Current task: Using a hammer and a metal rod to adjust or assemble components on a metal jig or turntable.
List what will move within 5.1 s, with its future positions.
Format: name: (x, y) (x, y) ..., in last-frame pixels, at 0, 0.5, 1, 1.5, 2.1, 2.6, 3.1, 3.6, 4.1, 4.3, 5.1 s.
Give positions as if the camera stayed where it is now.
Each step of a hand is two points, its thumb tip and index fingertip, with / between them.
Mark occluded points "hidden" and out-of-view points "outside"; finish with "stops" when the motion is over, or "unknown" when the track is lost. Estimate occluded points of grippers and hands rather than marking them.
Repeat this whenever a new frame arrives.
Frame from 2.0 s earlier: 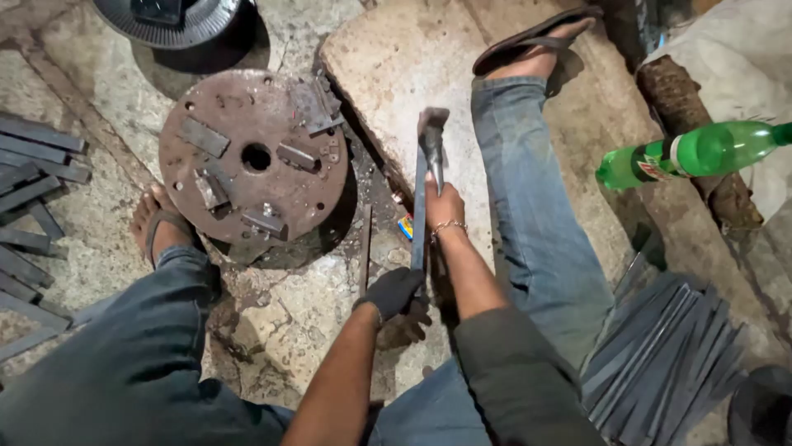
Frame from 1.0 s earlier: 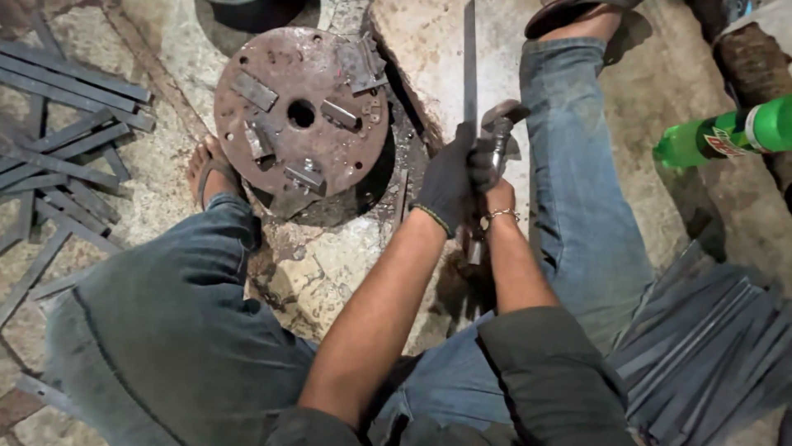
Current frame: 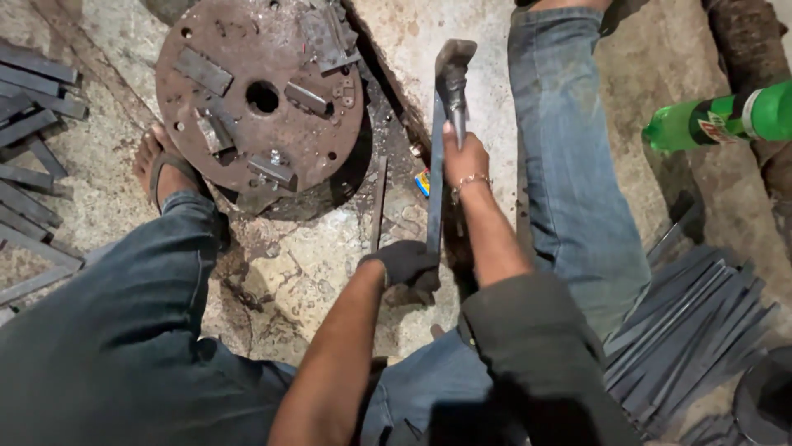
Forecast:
metal-handled hammer: (457, 105) (478, 142) (483, 156) stops
flat grey metal strip: (437, 180) (434, 179) (440, 182) (455, 166) (447, 176) (438, 172) (421, 174) (422, 170) (420, 174) (426, 172) (443, 166)
thin rusty metal rod: (377, 229) (377, 229) (369, 255) (381, 236) (431, 187) (439, 177) (428, 157) (427, 153) (423, 163) (430, 159) (435, 170)
left hand: (439, 259)/(432, 276) (433, 275)/(423, 289) (385, 219)/(367, 226) (387, 237)/(372, 230) (429, 137)/(424, 120) (428, 145)/(429, 133) (419, 164)/(420, 152) (408, 167)/(413, 157) (402, 169)/(407, 161) (404, 173)/(405, 153) (420, 146)/(421, 136)
right hand: (447, 127)/(456, 144) (468, 148)/(492, 142) (440, 162)/(441, 168) (455, 181)/(459, 176) (449, 164)/(449, 170) (440, 157)/(446, 151) (417, 178)/(422, 176) (421, 167)/(426, 169) (418, 167)/(421, 169) (423, 161)/(429, 156) (444, 154)/(443, 158)

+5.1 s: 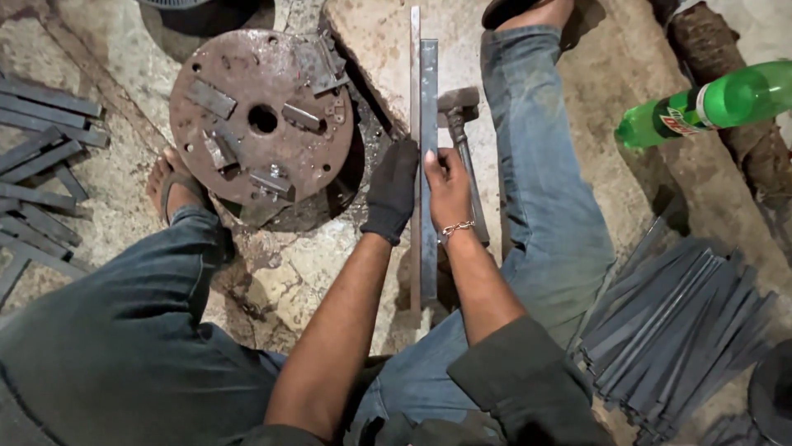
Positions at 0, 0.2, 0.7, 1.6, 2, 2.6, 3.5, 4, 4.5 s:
flat grey metal strip: (428, 167) (427, 169) (461, 155) (425, 173) (425, 174) (434, 170) (422, 171) (421, 170) (412, 185)
thin rusty metal rod: (416, 161) (413, 163) (411, 165) (412, 168) (411, 171) (402, 171) (406, 173) (404, 175) (381, 219)
left hand: (406, 151)/(408, 144) (406, 151)/(408, 144) (403, 141)/(406, 136) (406, 151)/(409, 143) (404, 152)/(407, 147) (393, 141)/(400, 136) (404, 149)/(407, 147) (402, 149)/(407, 149) (382, 220)/(384, 206)
right hand: (427, 156)/(428, 160) (426, 156)/(426, 162) (477, 147)/(450, 135) (427, 159)/(425, 167) (426, 160)/(425, 168) (433, 159)/(432, 160) (422, 160)/(421, 162) (421, 159)/(420, 159) (410, 174)/(417, 173)

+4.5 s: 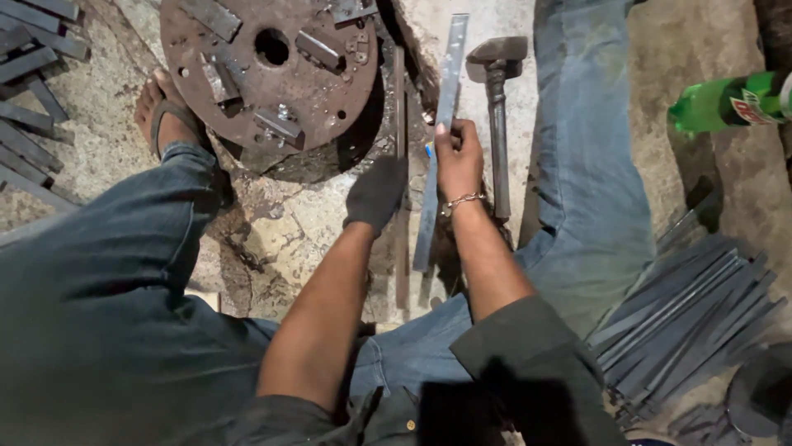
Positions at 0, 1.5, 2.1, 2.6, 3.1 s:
metal-handled hammer: (497, 105) (473, 78) (326, 80) (312, 127) (298, 143)
flat grey metal strip: (438, 140) (309, 63) (301, 84) (306, 97) (303, 72)
thin rusty metal rod: (401, 176) (364, 184) stops
left hand: (399, 175)/(403, 159) (295, 124)/(293, 128) (282, 135)/(278, 148) (282, 158)/(275, 169) (286, 124)/(282, 147)
right hand: (439, 127)/(446, 127) (473, 123)/(504, 108) (369, 139)/(389, 134) (350, 170)/(373, 158) (346, 177)/(364, 168)

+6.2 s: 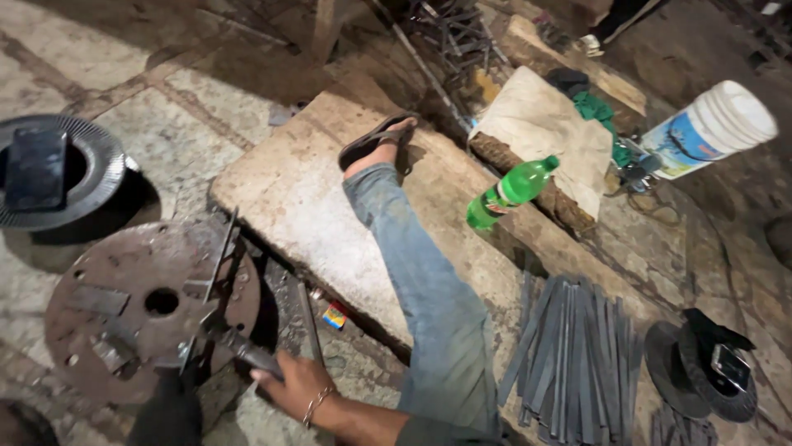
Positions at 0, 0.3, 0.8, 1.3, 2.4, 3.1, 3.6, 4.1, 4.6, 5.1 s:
metal-handled hammer: (247, 352) (258, 346) (238, 330) (246, 329) (231, 355) (231, 325) (219, 348) (215, 365) (219, 358) (217, 347)
flat grey metal strip: (210, 287) (205, 296) (198, 287) (184, 311) (164, 313) (183, 309) (182, 301) (184, 327) (182, 337) (178, 341)
left hand: (180, 418)/(179, 417) (183, 383)/(184, 390) (180, 375)/(182, 372) (170, 410)/(173, 409) (160, 399)/(165, 398) (172, 384)/(174, 382) (167, 380)/(175, 373) (164, 429)/(170, 421) outside outside
right hand: (255, 376)/(283, 370) (268, 364)/(294, 359) (251, 364)/(272, 357) (257, 370)/(278, 358) (239, 388)/(251, 364) (246, 362)/(260, 354) (239, 371)/(264, 356) (235, 381)/(258, 363) (242, 377)/(265, 365) (239, 367)/(263, 354)

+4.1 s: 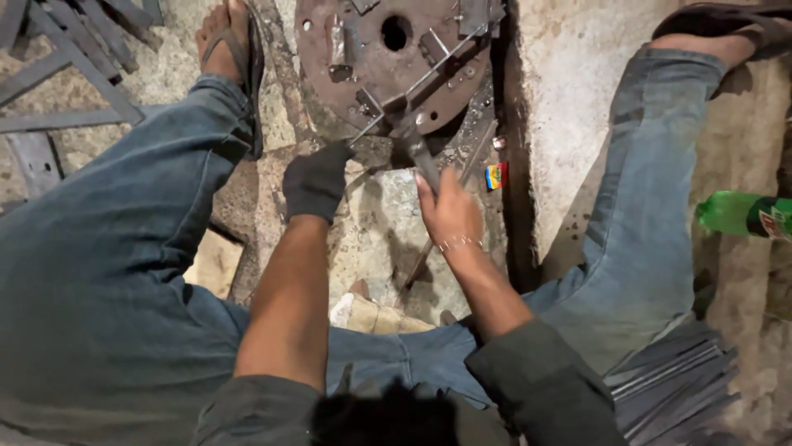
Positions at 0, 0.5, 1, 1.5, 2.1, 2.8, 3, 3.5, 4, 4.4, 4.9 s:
metal-handled hammer: (418, 149) (424, 144) (429, 131) (427, 132) (428, 129) (498, 112) (437, 139) (428, 142) (454, 148) (576, 159) (593, 162)
flat grey metal strip: (415, 87) (401, 93) (396, 93) (429, 74) (405, 92) (407, 74) (421, 73) (420, 66) (423, 59) (433, 52) (539, 111)
left hand: (343, 157)/(347, 154) (326, 166)/(319, 170) (318, 166)/(311, 170) (345, 150)/(341, 149) (326, 163)/(321, 164) (340, 155)/(335, 155) (349, 155)/(351, 150) (358, 134)/(358, 135) (379, 131)/(376, 132) (451, 149)/(440, 164) (519, 211)/(513, 222)
right hand: (420, 178)/(444, 180) (423, 178)/(444, 185) (429, 168)/(450, 175) (426, 168)/(450, 171) (427, 170)/(448, 173) (459, 160)/(477, 156) (422, 157)/(450, 157) (418, 182)/(440, 189) (434, 179)/(453, 188) (542, 183)/(557, 182) (535, 143)/(507, 136)

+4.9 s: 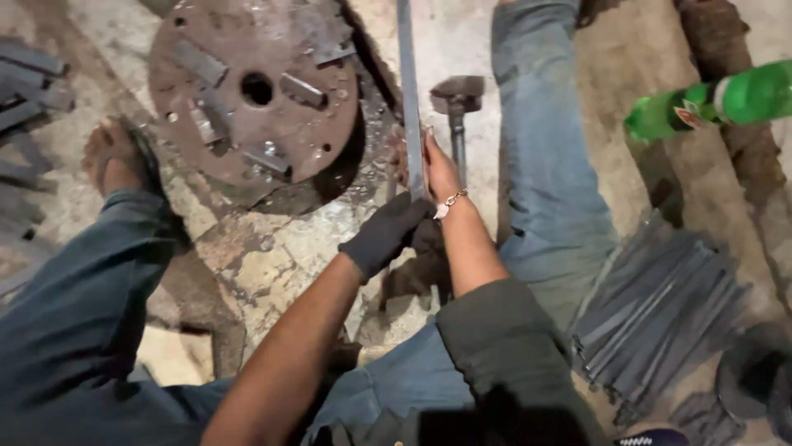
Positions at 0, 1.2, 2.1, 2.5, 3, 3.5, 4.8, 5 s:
flat grey metal strip: (412, 105) (449, 169) (442, 165) (442, 165) (453, 164) (450, 164) (451, 161) (435, 158)
thin rusty metal rod: hidden (390, 188) (430, 172) (428, 170) (439, 173) (436, 172) (436, 172) (428, 165)
left hand: (427, 204)/(431, 214) (394, 194)/(387, 188) (423, 146)/(427, 140) (422, 146)/(427, 141) (437, 148)/(437, 140) (424, 148)/(430, 138) (430, 151)/(429, 140) (419, 151)/(421, 148)
right hand: (430, 131)/(406, 135) (450, 175)/(450, 172) (443, 164)/(445, 169) (445, 167)/(445, 171) (456, 160)/(457, 164) (453, 160)/(453, 161) (452, 157)/(452, 158) (437, 168)/(443, 152)

